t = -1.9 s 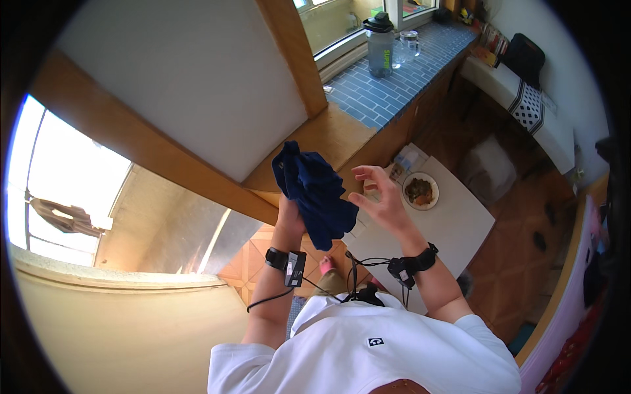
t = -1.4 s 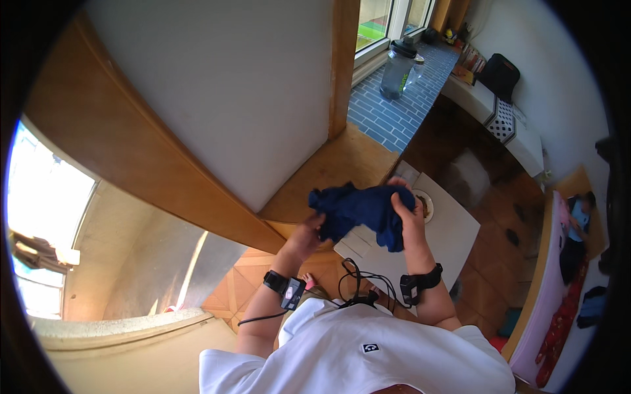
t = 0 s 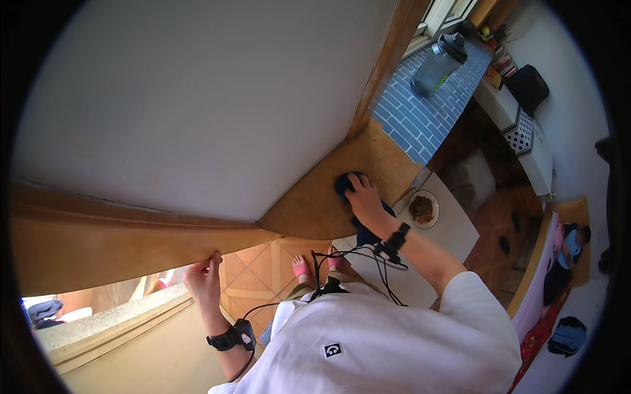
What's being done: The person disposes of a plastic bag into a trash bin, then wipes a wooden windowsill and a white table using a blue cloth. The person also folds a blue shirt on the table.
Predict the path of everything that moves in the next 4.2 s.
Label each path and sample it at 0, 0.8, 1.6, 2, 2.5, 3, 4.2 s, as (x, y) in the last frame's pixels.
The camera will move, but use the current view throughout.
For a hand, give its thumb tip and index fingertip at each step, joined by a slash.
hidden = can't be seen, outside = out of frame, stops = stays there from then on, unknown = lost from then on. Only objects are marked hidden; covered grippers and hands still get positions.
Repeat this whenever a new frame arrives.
dark blue cloth: (361, 205) (335, 216) (339, 204) (369, 179) (383, 175) (382, 171) (375, 167)
right hand: (351, 200)/(348, 195) (292, 224)/(291, 217) (339, 200)/(335, 196) (368, 165)/(367, 160) (377, 161)/(379, 159) (389, 142)/(384, 138) (383, 146)/(380, 146)

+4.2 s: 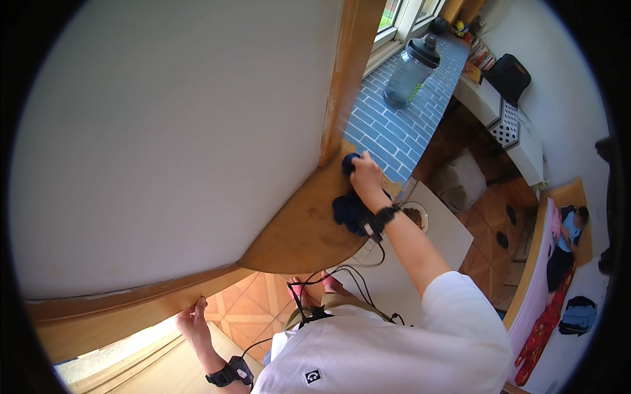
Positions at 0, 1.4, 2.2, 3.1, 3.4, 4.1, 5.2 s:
dark blue cloth: (352, 195) (381, 136) (382, 116) (381, 172) (395, 170) (382, 127) (389, 122)
small white block: hidden (355, 111) (377, 103) (434, 93) (434, 93) (434, 93) (376, 109)
left hand: (200, 298)/(202, 300) (212, 286)/(212, 285) (216, 278)/(216, 278) (204, 288)/(205, 289) (210, 290)/(211, 290) (204, 286)/(203, 284) (207, 285)/(208, 285)
right hand: (359, 172)/(356, 172) (377, 124)/(377, 114) (370, 110)/(364, 104) (371, 185)/(368, 172) (392, 154)/(388, 145) (378, 110)/(376, 102) (372, 121)/(365, 112)

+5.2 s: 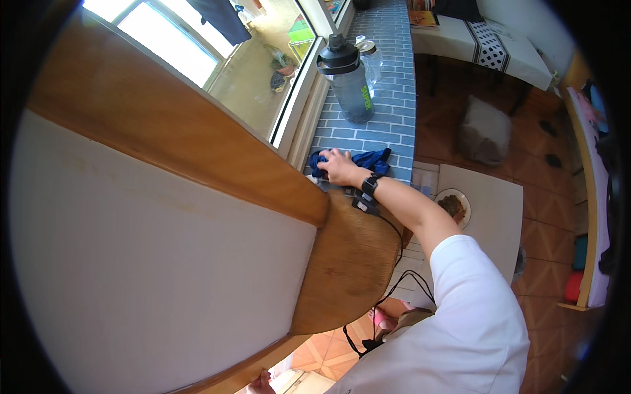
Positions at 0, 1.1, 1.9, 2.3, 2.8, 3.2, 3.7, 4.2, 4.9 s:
dark blue cloth: (347, 164) (370, 224) (362, 254) (342, 295) (340, 302) (344, 301) (339, 296) (342, 307) (343, 315)
right hand: (331, 175)/(321, 169) (375, 234)/(364, 234) (360, 265)/(350, 260) (338, 302)/(327, 298) (336, 306)/(326, 300) (339, 306)/(331, 299) (333, 300)/(323, 294) (346, 311)/(334, 309) (333, 334)/(323, 332)

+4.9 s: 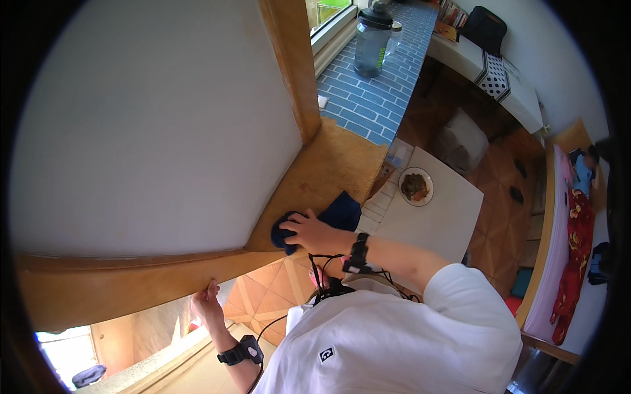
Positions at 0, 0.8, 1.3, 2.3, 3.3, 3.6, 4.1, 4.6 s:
dark blue cloth: (317, 223) (299, 231) (317, 202) (296, 210) (330, 174) (315, 169) (280, 240) (361, 132)
right hand: (302, 242)/(292, 239) (283, 248)/(272, 242) (308, 184)/(306, 177) (286, 228)/(275, 214) (322, 164)/(315, 153) (304, 185)/(299, 164) (292, 258)/(278, 256) (351, 120)/(351, 112)

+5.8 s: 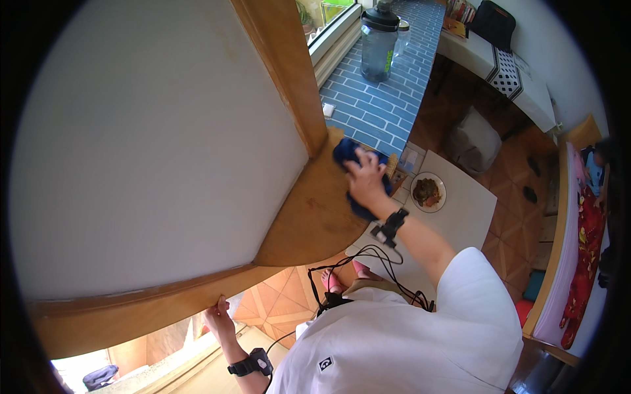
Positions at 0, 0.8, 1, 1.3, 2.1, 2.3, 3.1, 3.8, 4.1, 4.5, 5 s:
dark blue cloth: (361, 174) (347, 170) (316, 214) (315, 275) (288, 246) (279, 276) (296, 236) (417, 248) (430, 256) (433, 262) (432, 299)
beige plastic bag: hidden hidden hidden hidden hidden hidden hidden (393, 188) (393, 188) (393, 188) (402, 199)
left hand: (220, 297)/(223, 300) (218, 307)/(221, 307) (219, 321)/(221, 319) (228, 327)/(230, 324) (222, 306)/(223, 307) (222, 310)/(225, 310) (224, 302)/(226, 300) (276, 287)/(285, 299) (380, 252)/(383, 252) (403, 212)/(403, 191) (406, 216)/(405, 217)
right hand: (351, 176)/(347, 163) (344, 171)/(338, 160) (311, 224)/(301, 212) (324, 267)/(313, 268) (294, 269)/(281, 256) (301, 287)/(286, 289) (310, 254)/(294, 248) (419, 241)/(417, 235) (436, 245)/(434, 242) (441, 256)/(442, 252) (440, 293)/(441, 289)

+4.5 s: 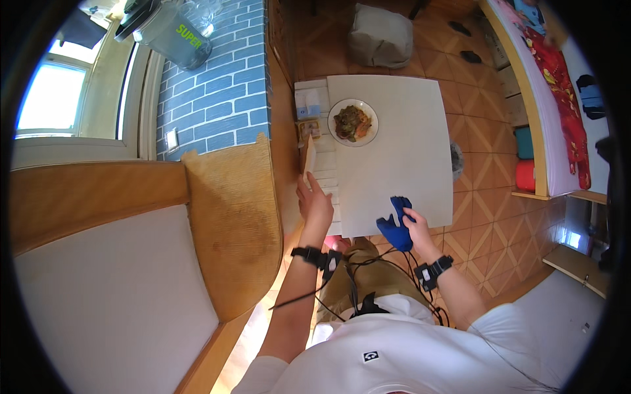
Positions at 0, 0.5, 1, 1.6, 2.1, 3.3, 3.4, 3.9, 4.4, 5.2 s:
dark blue cloth: (396, 226) (416, 265) (421, 240) (423, 222) (379, 211) (331, 194) (330, 193) (317, 164) (328, 188) (332, 201)
beige plastic bag: (310, 157) (325, 164) (392, 153) (415, 161) (415, 161) (417, 162) (420, 161) (423, 154) (431, 158) (433, 160)
left hand: (326, 195)/(309, 173) (334, 191)/(335, 192) (392, 179)/(392, 179) (419, 192)/(404, 182) (376, 206)/(378, 207) (333, 190)/(324, 187) (332, 190)/(322, 186) (322, 168)/(310, 159) (334, 197)/(333, 179) (336, 209)/(335, 192)
right hand: (403, 215)/(402, 208) (422, 255)/(423, 247) (425, 235)/(423, 227) (425, 216)/(422, 208) (403, 193)/(407, 185) (431, 173)/(425, 170) (432, 170)/(426, 168) (410, 171)/(420, 163) (395, 181)/(423, 177) (389, 179)/(421, 180)

